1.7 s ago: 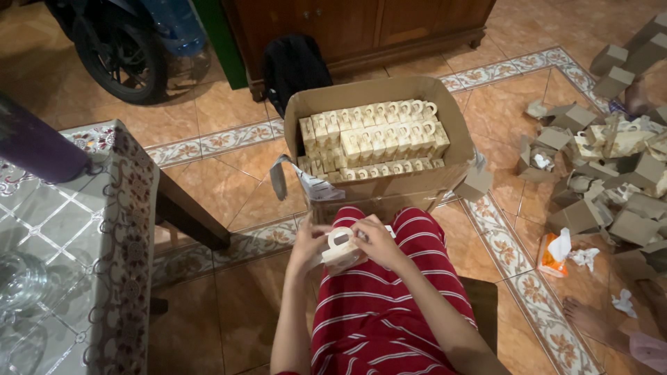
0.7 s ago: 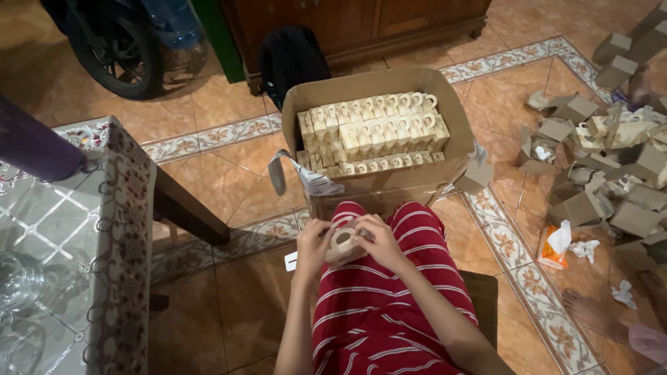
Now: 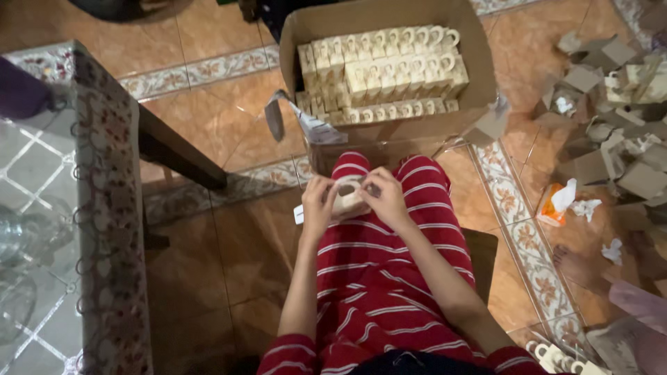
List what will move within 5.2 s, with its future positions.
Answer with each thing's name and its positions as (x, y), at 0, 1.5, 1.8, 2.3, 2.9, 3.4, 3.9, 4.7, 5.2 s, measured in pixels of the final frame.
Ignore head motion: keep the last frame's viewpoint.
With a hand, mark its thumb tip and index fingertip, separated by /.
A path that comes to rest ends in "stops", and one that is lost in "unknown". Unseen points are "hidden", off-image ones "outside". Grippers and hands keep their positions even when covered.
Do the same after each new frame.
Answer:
small cream gift box with ring handle and heart window: (348, 200) (348, 200) (348, 199) (353, 200) (353, 204) (357, 188) (361, 193) stops
left hand: (337, 187)/(335, 186) (337, 199)/(340, 193) (326, 194)/(339, 189) (336, 190)/(340, 187) (337, 189)/(338, 186) (369, 207)/(342, 170) (357, 218)/(352, 175) (346, 207)/(359, 177) (355, 204)/(347, 176)
right hand: (359, 193)/(364, 187) (356, 192)/(355, 183) (361, 192)/(357, 173) (370, 186)/(368, 178) (368, 193)/(362, 186) (371, 195)/(373, 178) (371, 205)/(385, 181) (379, 198)/(376, 189) (378, 187)/(382, 173)

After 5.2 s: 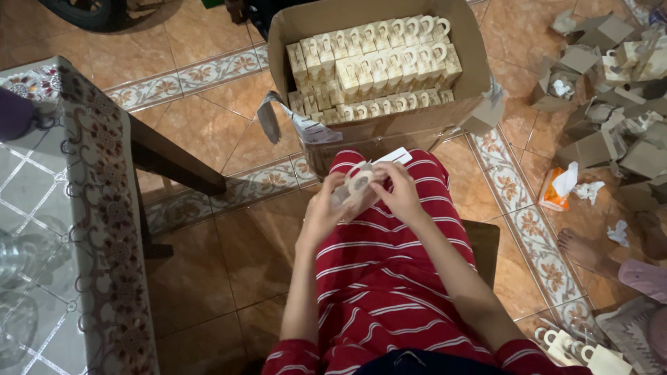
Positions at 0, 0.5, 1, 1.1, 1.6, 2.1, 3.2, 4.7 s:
left hand: (351, 202)/(341, 174) (340, 198)/(335, 185) (339, 197)/(336, 196) (340, 197)/(333, 195) (341, 200)/(332, 187) (341, 200)/(333, 193) (352, 194)/(350, 190) (348, 191)/(345, 186)
right hand: (374, 184)/(377, 169) (368, 189)/(368, 184) (369, 190)/(366, 183) (367, 189)/(366, 181) (366, 188)/(367, 181) (369, 188)/(367, 184) (370, 189)/(373, 182) (358, 189)/(360, 180)

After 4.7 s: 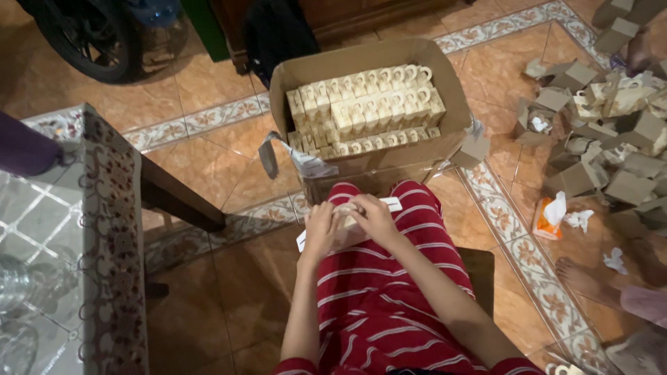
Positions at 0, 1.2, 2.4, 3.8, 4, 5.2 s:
small cream gift box with ring handle and heart window: (347, 227) (343, 229) (352, 224) (362, 222) stops
left hand: (340, 214)/(337, 210) (328, 215)/(317, 206) (340, 213)/(337, 207) (357, 209)/(352, 207) (359, 211)/(351, 207) (353, 212)/(351, 208)
right hand: (349, 212)/(351, 204) (341, 219)/(341, 210) (349, 215)/(346, 212) (364, 202)/(360, 195) stops

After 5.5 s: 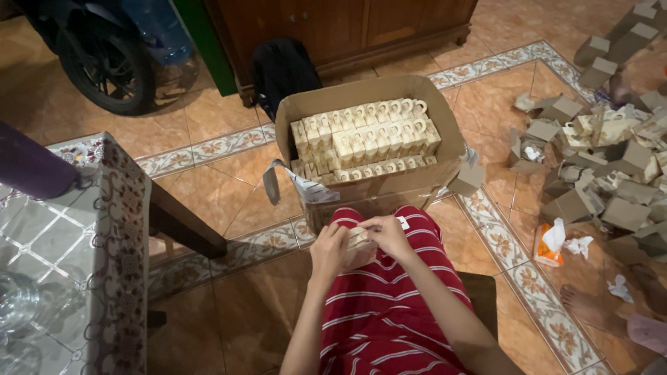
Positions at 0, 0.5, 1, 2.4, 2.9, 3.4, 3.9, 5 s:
left hand: (347, 236)/(344, 237) (346, 234)/(343, 233) (330, 246)/(328, 240) (347, 244)/(344, 239) stops
right hand: (366, 232)/(359, 225) (366, 235)/(365, 228) (364, 239)/(364, 233) (372, 239)/(380, 220) (367, 247)/(365, 239) stops

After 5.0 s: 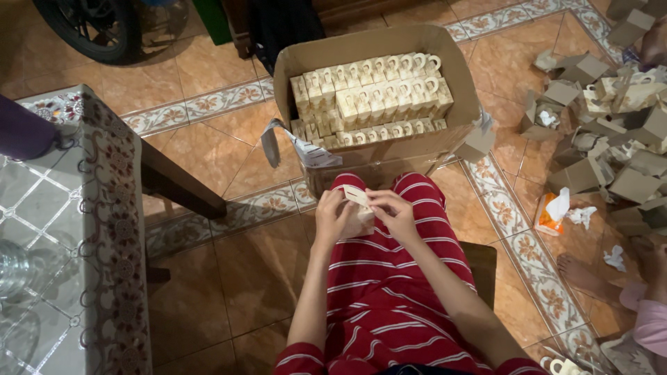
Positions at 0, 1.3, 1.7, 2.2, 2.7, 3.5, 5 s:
left hand: (354, 202)/(348, 197) (344, 196)/(335, 191) (340, 198)/(336, 201) (336, 197)/(335, 201) (337, 198)/(336, 202) (340, 197)/(338, 201) (341, 201)/(343, 195)
right hand: (372, 208)/(368, 203) (364, 208)/(361, 202) (359, 209)/(347, 192) (355, 202)/(350, 198) (356, 203)/(356, 196) (352, 201)/(351, 196) (360, 196)/(361, 190)

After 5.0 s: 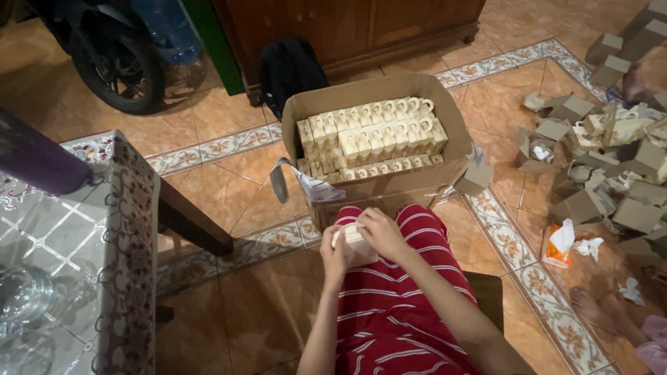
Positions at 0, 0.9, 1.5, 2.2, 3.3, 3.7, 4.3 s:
small cream gift box with ring handle and heart window: (355, 247) (345, 227) (359, 209) (369, 208) (372, 207) (373, 206) (364, 203)
left hand: (342, 235)/(343, 230) (352, 236)/(335, 227) (368, 226)/(357, 206) (361, 216)/(346, 201) (364, 215)/(346, 201) (355, 212)/(346, 201) (347, 212)/(340, 206)
right hand: (359, 229)/(359, 223) (365, 217)/(372, 198) (383, 215)/(380, 195) (396, 206)/(391, 187) (394, 197)/(393, 184) (395, 197)/(394, 183) (391, 201)/(402, 179)

